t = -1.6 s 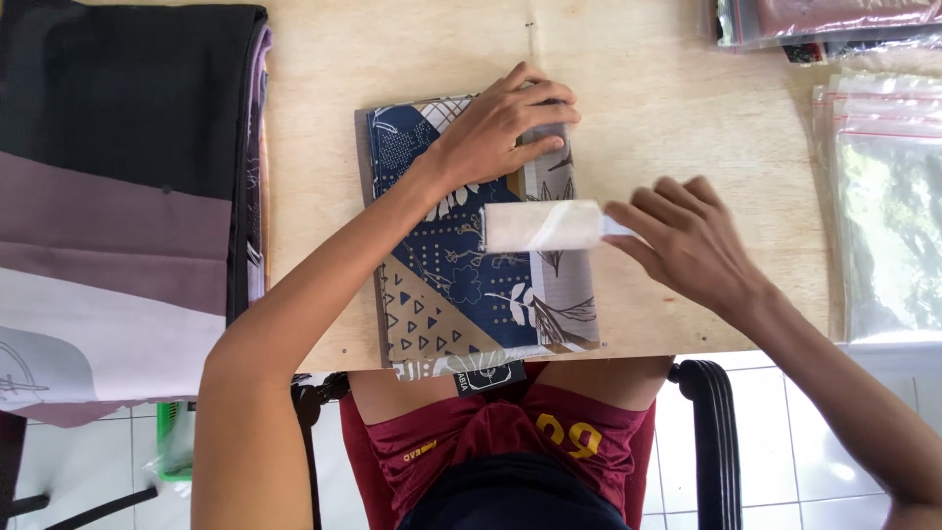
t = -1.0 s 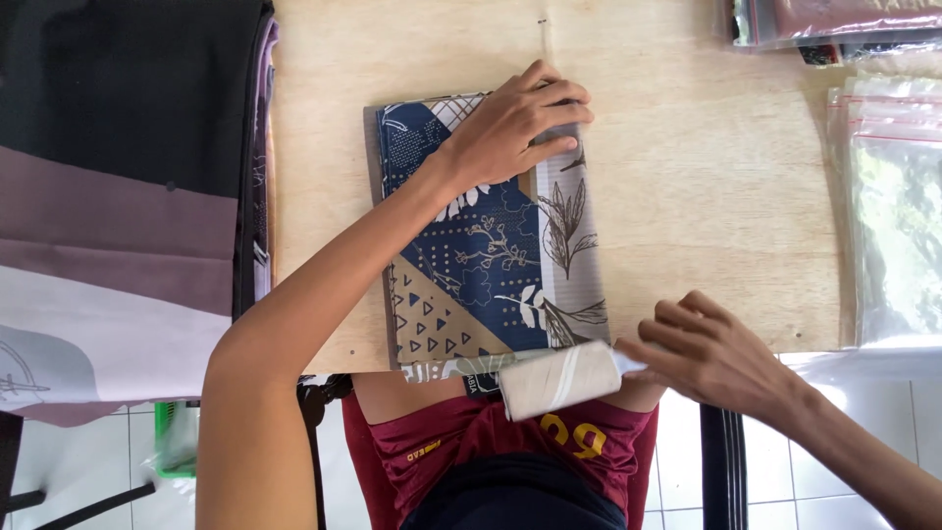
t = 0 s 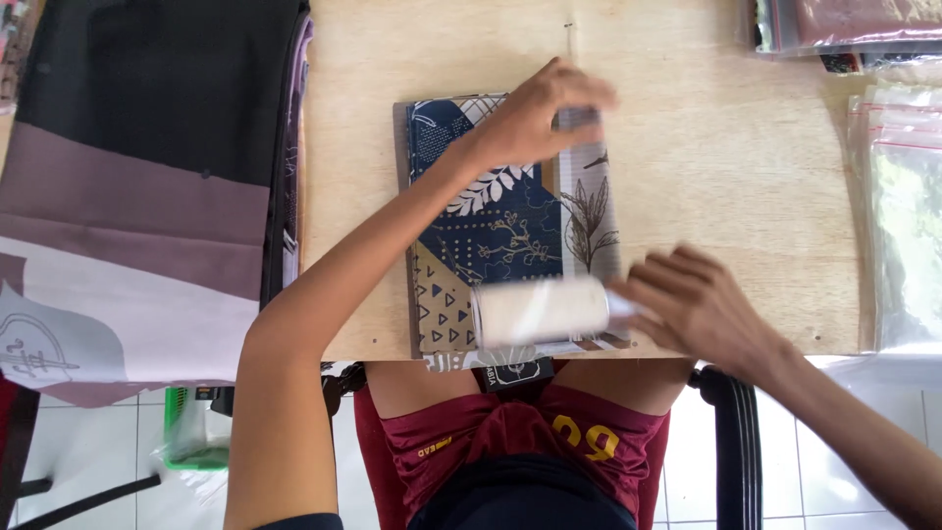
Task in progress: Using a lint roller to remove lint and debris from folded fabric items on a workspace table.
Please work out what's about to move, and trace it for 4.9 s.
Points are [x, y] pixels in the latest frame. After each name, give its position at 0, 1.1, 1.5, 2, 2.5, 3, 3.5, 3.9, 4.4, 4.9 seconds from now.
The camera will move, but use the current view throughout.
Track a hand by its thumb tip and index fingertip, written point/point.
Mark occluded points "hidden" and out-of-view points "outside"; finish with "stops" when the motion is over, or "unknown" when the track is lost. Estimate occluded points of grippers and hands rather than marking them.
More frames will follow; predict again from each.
white lint roller: [559, 311] [460, 109] [475, 160] [470, 83] [464, 170] [489, 367] [630, 249] [601, 164] [594, 92] [607, 216]
left hand: [603, 128]/[620, 99] [541, 373]/[576, 310] [542, 372]/[576, 309] [530, 369]/[567, 313] [474, 123]/[471, 136] [467, 153]/[466, 135] [547, 289]/[563, 290] [587, 404]/[634, 330] [591, 407]/[640, 335] [597, 125]/[596, 137]
right hand: [611, 317]/[605, 293] [501, 115]/[507, 100] [518, 156]/[522, 146] [513, 98]/[518, 82] [515, 182]/[510, 157] [555, 352]/[529, 343] [673, 278]/[675, 254] [652, 179]/[645, 151] [637, 107]/[641, 87] [657, 227]/[655, 204]

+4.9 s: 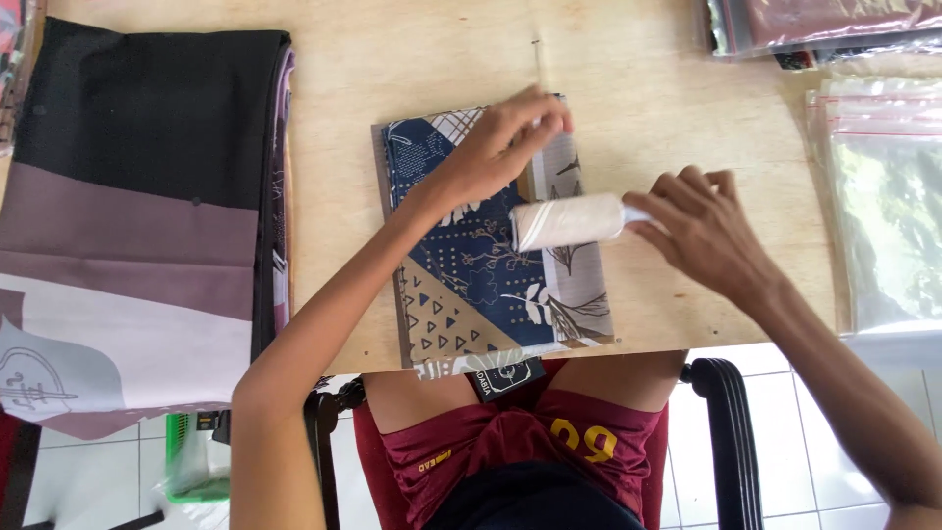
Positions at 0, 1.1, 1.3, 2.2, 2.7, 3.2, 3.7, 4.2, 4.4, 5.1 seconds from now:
white lint roller: [584, 219] [678, 269] [640, 244] [562, 85] [531, 80] [534, 69] [521, 76] [516, 77] [514, 75] [549, 152]
left hand: [561, 133]/[562, 144] [575, 345]/[604, 261] [552, 357]/[580, 273] [417, 166]/[380, 138] [424, 182]/[428, 161] [402, 165]/[382, 120] [402, 176]/[388, 132] [478, 367]/[492, 342] [447, 358]/[465, 354] [494, 311]/[460, 225]
right hand: [633, 227]/[629, 204] [695, 310]/[696, 281] [661, 286]/[667, 261] [570, 140]/[585, 130] [556, 107]/[557, 94] [561, 102]/[565, 97] [559, 102]/[561, 88] [553, 105]/[556, 90] [553, 105]/[556, 90] [602, 178]/[583, 151]

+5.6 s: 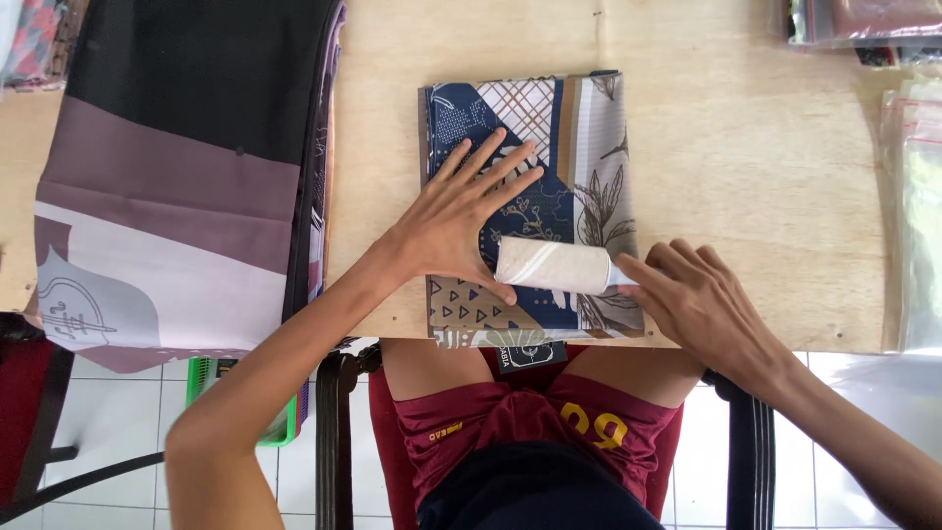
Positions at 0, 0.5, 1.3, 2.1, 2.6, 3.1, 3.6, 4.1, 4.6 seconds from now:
white lint roller: [570, 266] [593, 266] [688, 223] [669, 194] [786, 111] outside [682, 279] [776, 253] [575, 286]
folded navy and taupe leaf-print fabric: [530, 208] [530, 208] [530, 208] [535, 216] [552, 168] outside [579, 197] stops
left hand: [514, 310]/[542, 166] [502, 321]/[542, 167] [552, 195]/[585, 128] [573, 78]/[591, 91] outside unknown
right hand: [627, 292]/[622, 263] [656, 284]/[647, 252] [668, 302]/[692, 271] [620, 290]/[663, 267] [683, 261]/[716, 215] outside [691, 297]/[708, 274] [718, 339]/[702, 333] [556, 367]/[559, 349]

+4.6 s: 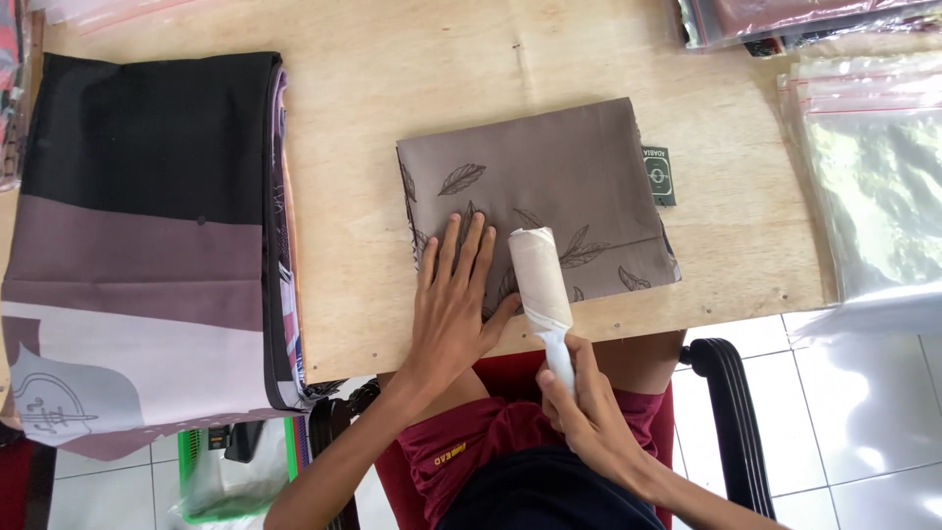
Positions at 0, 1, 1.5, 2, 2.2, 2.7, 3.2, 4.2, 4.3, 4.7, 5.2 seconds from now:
white lint roller: [545, 294] [602, 269] [648, 261] [691, 246] [649, 212] [459, 193] [443, 83] [535, 154] [580, 138] [573, 140] [627, 121]
left hand: [521, 292]/[492, 227] [525, 294]/[499, 225] [525, 296]/[500, 227] [524, 306]/[504, 239] [524, 346]/[530, 282] [509, 350]/[519, 293] [513, 349]/[517, 286] [475, 183]/[445, 135] [476, 185]/[446, 139] [484, 188]/[445, 135] [478, 182]/[441, 133]
right hand: [541, 373]/[541, 355] [607, 345]/[616, 327] [634, 333]/[643, 320] [682, 324]/[701, 296] [640, 286]/[678, 249] [510, 186]/[502, 168] [498, 128]/[493, 110] [541, 215]/[550, 203] [577, 203]/[591, 190] [576, 207]/[591, 193] [631, 187]/[659, 170]

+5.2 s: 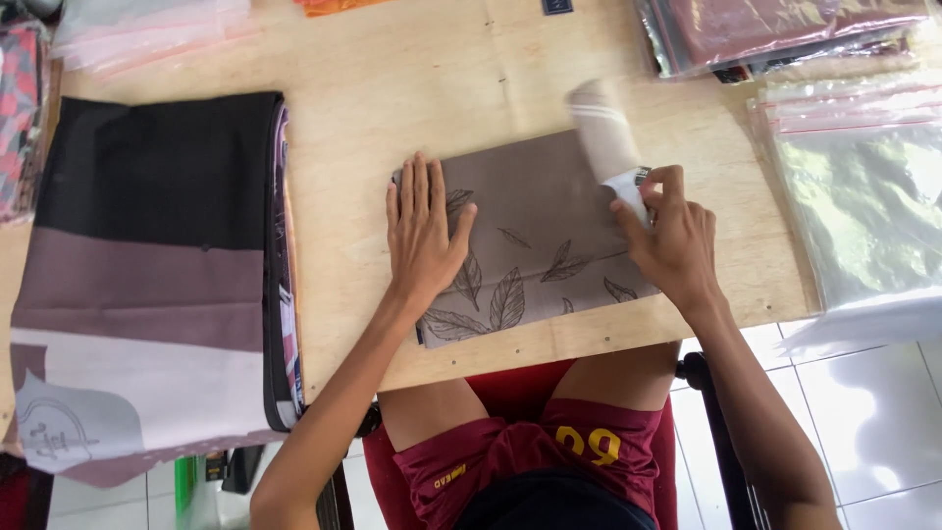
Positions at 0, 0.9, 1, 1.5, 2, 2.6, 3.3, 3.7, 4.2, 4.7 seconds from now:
white lint roller: [609, 146] [468, 313] [473, 348] [543, 313] [543, 302] [584, 302] [617, 280] [571, 286] [570, 285] [586, 272]
left hand: [472, 205]/[436, 161] [459, 198]/[464, 191] [463, 201]/[463, 190] [464, 237]/[462, 200] [509, 294]/[478, 233] [523, 296]/[502, 239] [527, 299]/[502, 239] stops
right hand: [616, 206]/[641, 190] [528, 294]/[496, 289] [542, 332]/[504, 324] [560, 394]/[555, 375] [552, 370]/[534, 367] [597, 368]/[577, 370] [626, 361]/[638, 346] [592, 361]/[598, 348] [591, 366]/[597, 347] [602, 359]/[612, 336]

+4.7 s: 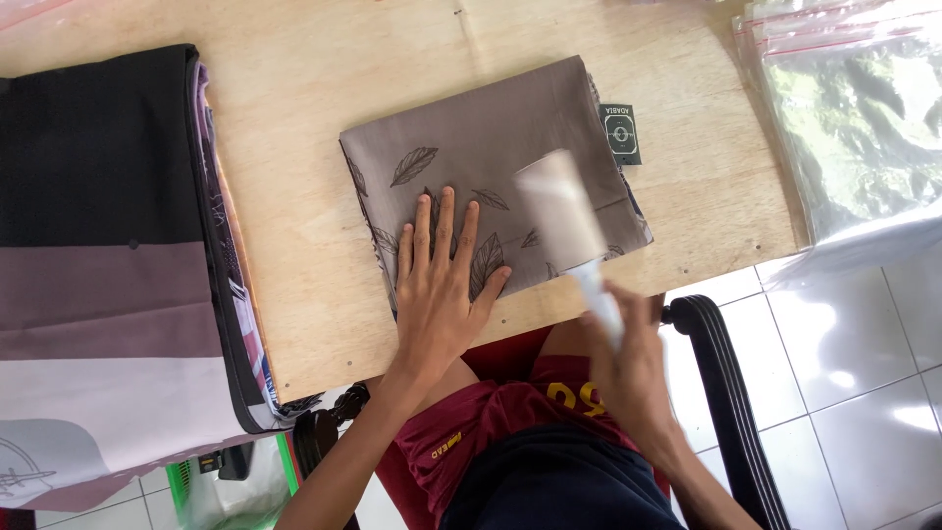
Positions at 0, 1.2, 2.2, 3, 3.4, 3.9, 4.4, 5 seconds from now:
white lint roller: [568, 228] [546, 259] [635, 217] [588, 226] [558, 236] [639, 206] [510, 146] [415, 189]
left hand: [510, 270]/[475, 205] [511, 268]/[476, 202] [512, 269]/[477, 203] [512, 270]/[478, 205] [512, 269]/[478, 204] [505, 274]/[476, 209] [394, 260]/[391, 235] [411, 144]/[413, 140]
right hand: [591, 318]/[600, 293] [583, 342]/[586, 311] [638, 320]/[659, 288] [620, 312]/[623, 288] [595, 322]/[605, 290] [659, 305]/[676, 268] [565, 222]/[566, 182] [482, 190]/[464, 171]

